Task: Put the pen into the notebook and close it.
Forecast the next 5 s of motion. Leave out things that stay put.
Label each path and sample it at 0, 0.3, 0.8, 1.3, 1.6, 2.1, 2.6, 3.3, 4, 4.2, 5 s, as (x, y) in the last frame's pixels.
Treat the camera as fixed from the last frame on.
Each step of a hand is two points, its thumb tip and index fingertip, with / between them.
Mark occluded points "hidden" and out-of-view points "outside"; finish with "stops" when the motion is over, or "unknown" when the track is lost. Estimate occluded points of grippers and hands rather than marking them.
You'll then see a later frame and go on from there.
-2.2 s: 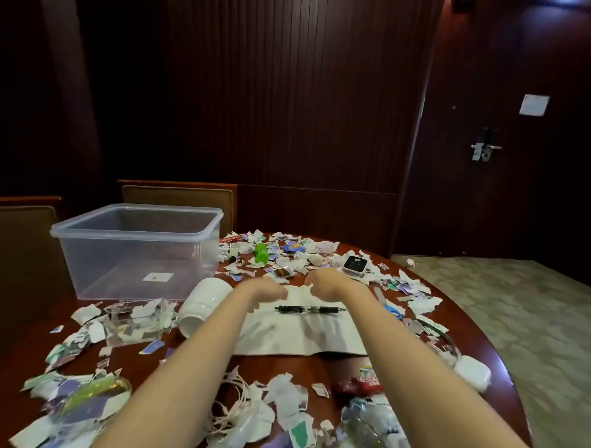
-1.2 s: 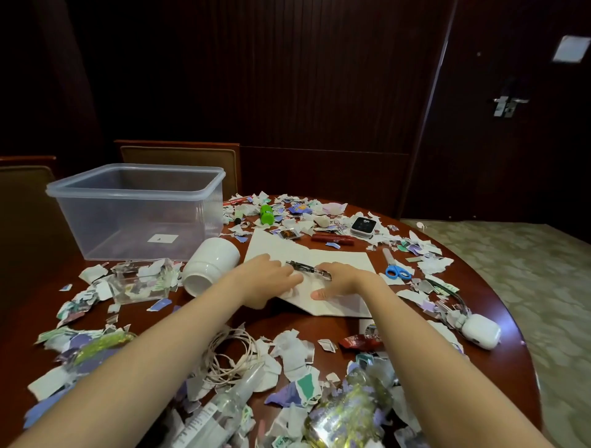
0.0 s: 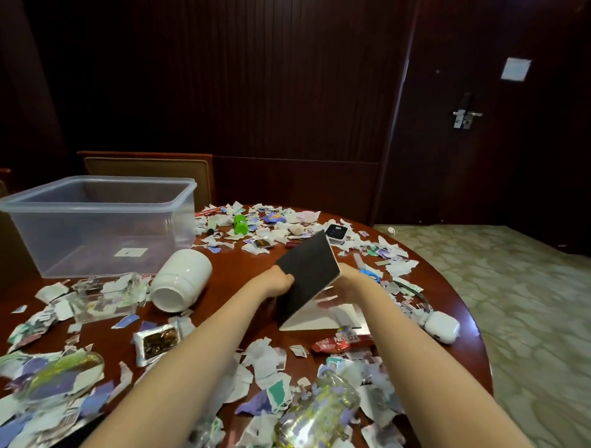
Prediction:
black-covered notebook: (312, 282) (320, 289) (298, 261) (292, 235) (311, 226) (435, 234) (448, 253) (393, 258) (425, 244) (431, 254) (415, 275)
left hand: (290, 274)/(283, 280) (306, 282)/(282, 279) (294, 262)/(280, 258) (282, 237)/(268, 228) (300, 227)/(289, 222) (430, 275)/(418, 244) (450, 291)/(439, 264) (386, 268)/(385, 263) (388, 267)/(379, 251) (401, 278)/(400, 260) (403, 285)/(405, 276)
right hand: (311, 274)/(307, 279) (332, 276)/(341, 278) (312, 266)/(326, 266) (317, 298)/(311, 282) (327, 243)/(326, 239) (443, 232)/(439, 225) (448, 235)/(447, 229) (391, 238)/(384, 236) (433, 233)/(433, 229) (441, 252)/(440, 245) (433, 279)/(438, 277)

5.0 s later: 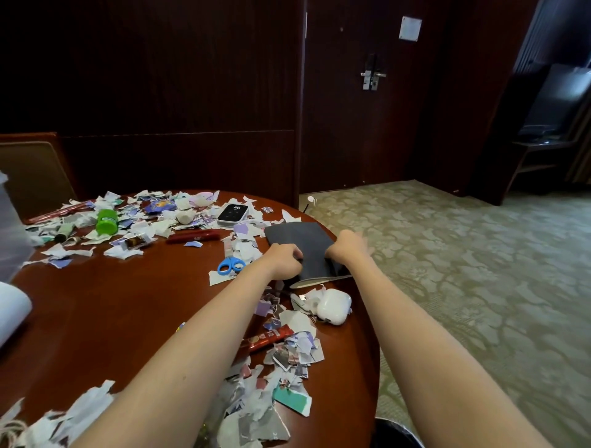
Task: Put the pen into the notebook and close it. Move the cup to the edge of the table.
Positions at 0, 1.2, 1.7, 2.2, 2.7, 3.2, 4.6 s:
black-covered notebook: (309, 251) (292, 254) stops
white mug: (11, 310) (11, 310) (1, 316) (12, 315) outside outside outside
left hand: (298, 265)/(302, 254) (8, 256)/(22, 265) outside outside outside outside outside
right hand: (331, 251)/(338, 247) (91, 263)/(97, 264) outside/(21, 312) outside/(8, 321) outside outside outside

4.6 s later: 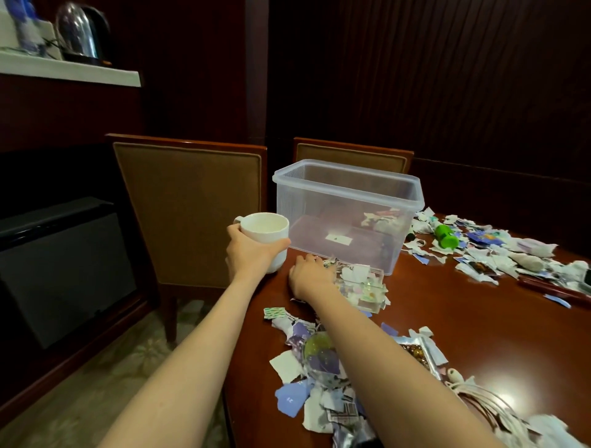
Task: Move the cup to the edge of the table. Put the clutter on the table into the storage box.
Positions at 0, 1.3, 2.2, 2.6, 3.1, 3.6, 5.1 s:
white mug: (264, 240) (281, 246) (278, 241) stops
clear square plastic holder: (360, 287) (360, 287) (360, 287) (360, 287) (360, 287) (360, 287) (365, 239)
round clear container with yellow glitter: (323, 356) (323, 356) (323, 356) (323, 356) (323, 356) (323, 356) (350, 288)
left hand: (286, 235)/(240, 220) (306, 244)/(256, 230) (318, 246)/(315, 235) (348, 251)/(352, 247) (350, 223)/(357, 220) (359, 232)/(363, 235) (355, 244)/(362, 238)
right hand: (296, 273)/(303, 257) (329, 260)/(329, 261) (403, 274)/(403, 277) (404, 261)/(407, 268) (433, 253)/(429, 268) (394, 259)/(387, 269) (352, 299)/(358, 296)

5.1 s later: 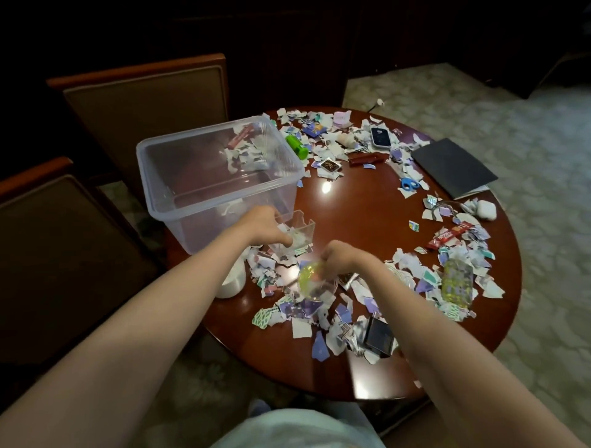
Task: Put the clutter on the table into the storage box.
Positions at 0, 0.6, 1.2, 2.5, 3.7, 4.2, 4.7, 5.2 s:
clear square plastic holder: (294, 233) (284, 159) (225, 153) (200, 190) (189, 193) stops
round clear container with yellow glitter: (316, 280) (323, 147) (227, 135) (206, 186) (188, 191) stops
left hand: (291, 242)/(281, 223) (289, 161)/(283, 134) (223, 154)/(216, 131) (181, 185)/(186, 167) (228, 141)/(231, 148) (317, 186)/(325, 194) (348, 263)/(358, 259) (343, 278)/(359, 262)
right hand: (315, 280)/(321, 280) (319, 143)/(324, 146) (219, 126)/(225, 133) (205, 183)/(203, 171) (257, 148)/(247, 144) (345, 194)/(338, 186) (386, 271)/(380, 262) (362, 317)/(385, 322)

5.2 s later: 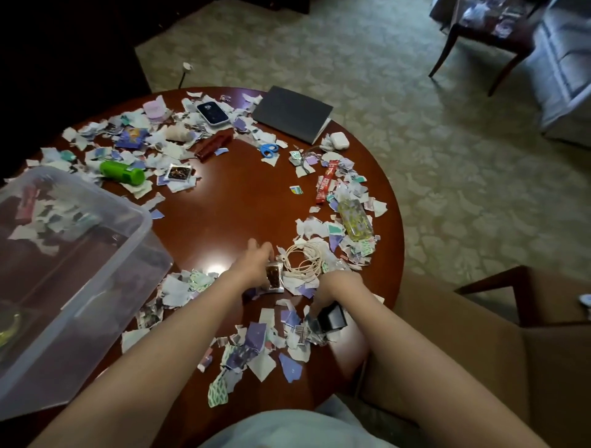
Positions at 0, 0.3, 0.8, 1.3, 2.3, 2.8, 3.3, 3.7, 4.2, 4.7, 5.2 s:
silver packet with brown contents: (272, 276) (271, 273) (257, 269) (140, 220) (21, 344) (21, 357) (50, 340) (36, 346) (27, 346) (23, 349) (20, 354)
black charger block: (331, 317) (330, 319) (311, 280) (217, 235) (46, 316) (42, 333) (55, 335) (56, 341) (15, 371) (15, 370) (22, 369)
left hand: (267, 285)/(271, 259) (266, 280)/(270, 263) (263, 258)/(253, 260) (146, 202)/(140, 210) outside/(6, 322) outside/(11, 321) (18, 340)/(47, 307) outside/(11, 320) outside/(4, 327) outside/(18, 326) outside/(19, 327)
right hand: (306, 311)/(325, 296) (311, 320)/(323, 311) (296, 277)/(299, 281) (210, 232)/(215, 234) (61, 326)/(75, 305) (80, 331)/(60, 324) (88, 325)/(96, 310) (86, 328)/(99, 310) (61, 363)/(67, 335) (61, 360)/(58, 343) (38, 369)/(68, 344)

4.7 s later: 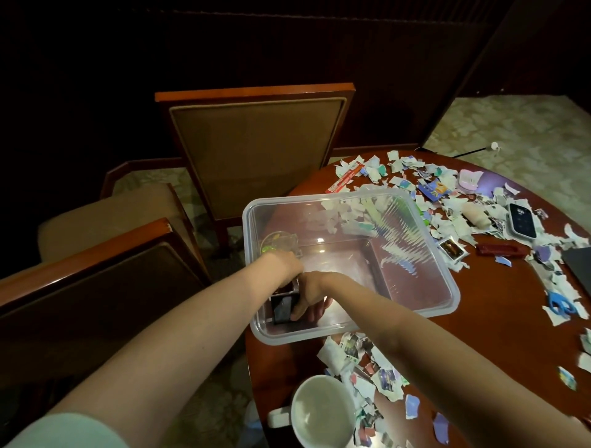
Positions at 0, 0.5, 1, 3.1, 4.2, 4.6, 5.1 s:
black charger block: (285, 308) (287, 310) (309, 301) (279, 319) (277, 312) (282, 316) hidden
left hand: (282, 274)/(293, 269) (284, 275)/(292, 270) (281, 281)/(294, 274) (270, 286)/(283, 273) (272, 280)/(282, 279) (352, 245)/(365, 251) (539, 374)/(552, 389)
right hand: (294, 318)/(305, 308) (284, 312)/(303, 310) (318, 290)/(320, 285) (305, 314)/(285, 306) (307, 310)/(288, 313) (406, 255)/(390, 255) (577, 378)/(565, 367)

